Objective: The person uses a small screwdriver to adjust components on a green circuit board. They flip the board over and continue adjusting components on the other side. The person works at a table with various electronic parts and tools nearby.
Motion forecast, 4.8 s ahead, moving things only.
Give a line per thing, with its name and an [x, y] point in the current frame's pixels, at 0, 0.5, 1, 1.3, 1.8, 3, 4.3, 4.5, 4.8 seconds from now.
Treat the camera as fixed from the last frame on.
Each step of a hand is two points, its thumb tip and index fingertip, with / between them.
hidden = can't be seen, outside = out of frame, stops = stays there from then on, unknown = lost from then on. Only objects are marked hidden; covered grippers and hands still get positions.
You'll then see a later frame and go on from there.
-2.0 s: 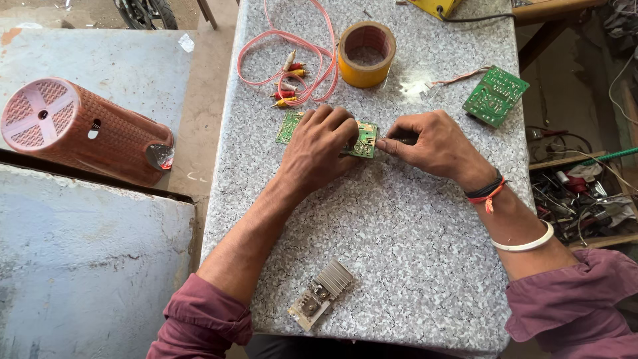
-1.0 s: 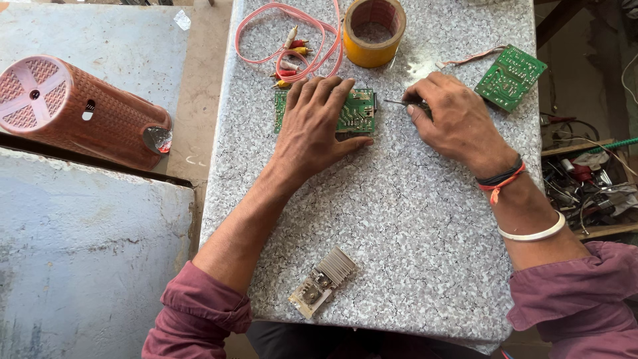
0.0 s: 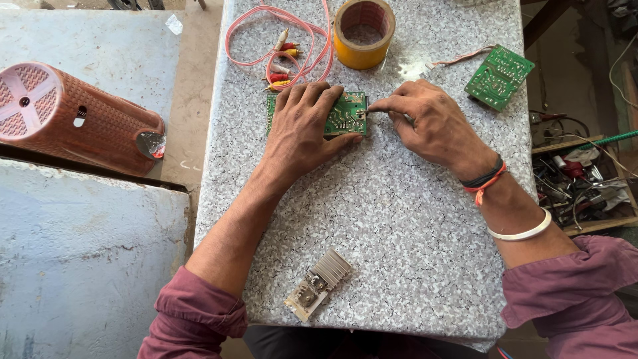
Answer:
long green circuit board: [317, 114] [321, 116] [324, 120] [324, 121] [322, 120] [322, 119] [335, 134] [341, 140] [345, 138]
left hand: [359, 142]/[338, 86] [363, 149]/[342, 91] [365, 154]/[346, 95] [364, 153]/[346, 95] [363, 153]/[344, 93] [361, 150]/[343, 93] [365, 170]/[328, 88] [350, 173]/[345, 94] [342, 160]/[357, 99]
right hand: [394, 117]/[372, 108] [388, 111]/[379, 99] [389, 110]/[377, 97] [392, 116]/[376, 104] [391, 111]/[376, 101] [389, 109]/[378, 98] [386, 107]/[381, 99] [379, 116]/[368, 106] [380, 120]/[368, 108]

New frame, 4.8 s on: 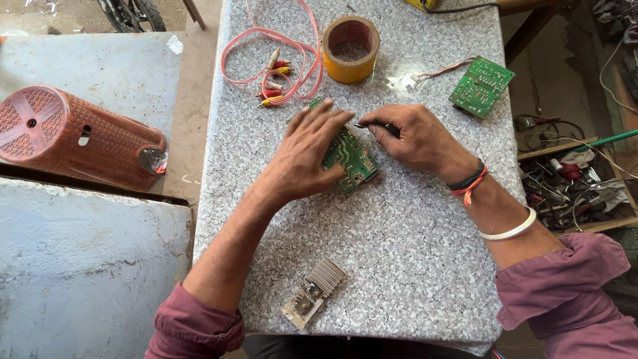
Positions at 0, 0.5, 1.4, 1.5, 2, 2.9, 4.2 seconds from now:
long green circuit board: [339, 149] [340, 150] [338, 149] [337, 156] [338, 155] [339, 162] [339, 162]
left hand: [337, 170]/[349, 111] [341, 143]/[311, 98] [345, 149]/[344, 105] [345, 158]/[348, 114] [353, 160]/[337, 96] [309, 93]/[325, 77] [295, 92]/[331, 91]
right hand: [372, 131]/[360, 120] [373, 130]/[364, 122] [369, 129]/[355, 117] [370, 129]/[357, 116] [373, 126]/[357, 115] [366, 126]/[351, 116] [364, 125]/[349, 112]

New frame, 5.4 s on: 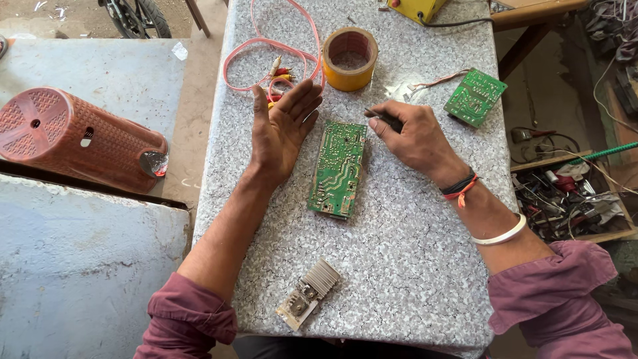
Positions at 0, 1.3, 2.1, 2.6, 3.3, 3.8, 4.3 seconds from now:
small black screwdriver: [385, 119] [383, 122] [384, 122] [385, 123] [380, 125] [380, 127] [373, 130]
left hand: [250, 81]/[314, 74] [264, 83]/[321, 82] [282, 92]/[333, 94] [360, 171]/[354, 115] [360, 171]/[352, 116] [360, 170]/[353, 116] [342, 168]/[351, 108]
right hand: [372, 123]/[371, 116] [369, 126]/[369, 118] [370, 120]/[370, 117] [376, 123]/[376, 119] [370, 134]/[367, 115] [371, 142]/[364, 117] [356, 143]/[356, 120]

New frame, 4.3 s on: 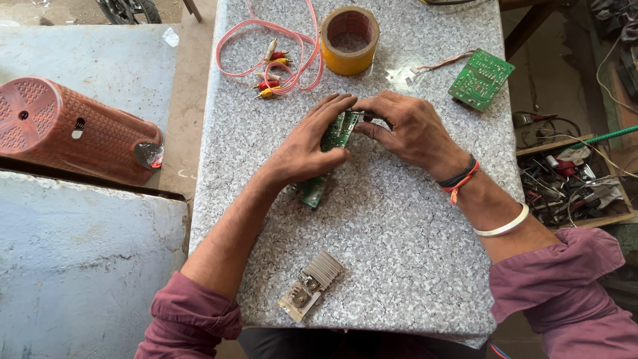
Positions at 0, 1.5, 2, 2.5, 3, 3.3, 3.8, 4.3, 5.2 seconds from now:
left hand: [342, 157]/[351, 94] [330, 138]/[358, 96] [326, 124]/[335, 82] [331, 121]/[336, 87] [347, 134]/[349, 106] [343, 130]/[345, 104] stops
right hand: [356, 131]/[356, 107] [348, 133]/[359, 117] [364, 130]/[358, 110] [365, 126]/[360, 107] [361, 127]/[357, 104] [368, 115]/[367, 108] [367, 120]/[360, 107] [367, 123]/[364, 114] [368, 115]/[366, 108]

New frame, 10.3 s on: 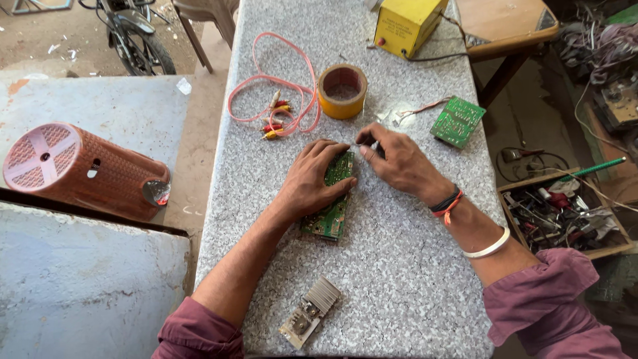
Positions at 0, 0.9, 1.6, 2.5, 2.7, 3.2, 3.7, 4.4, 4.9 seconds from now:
small black screwdriver: [371, 147] [372, 160] [373, 155] [362, 161] [361, 161] [365, 156] [369, 151] stops
left hand: [354, 184]/[344, 144] [358, 184]/[339, 139] [352, 171]/[337, 137] [339, 166]/[336, 160] [340, 165]/[333, 159] [336, 158]/[329, 154] [335, 149]/[318, 121] [339, 152]/[314, 120] [346, 161]/[322, 115]
right hand: [359, 148]/[360, 138] [364, 161]/[360, 154] [360, 157]/[363, 148] [351, 166]/[349, 157] [348, 165]/[345, 157] [352, 161]/[348, 152] [359, 154]/[356, 147] [357, 155]/[356, 145] [353, 150]/[356, 111]

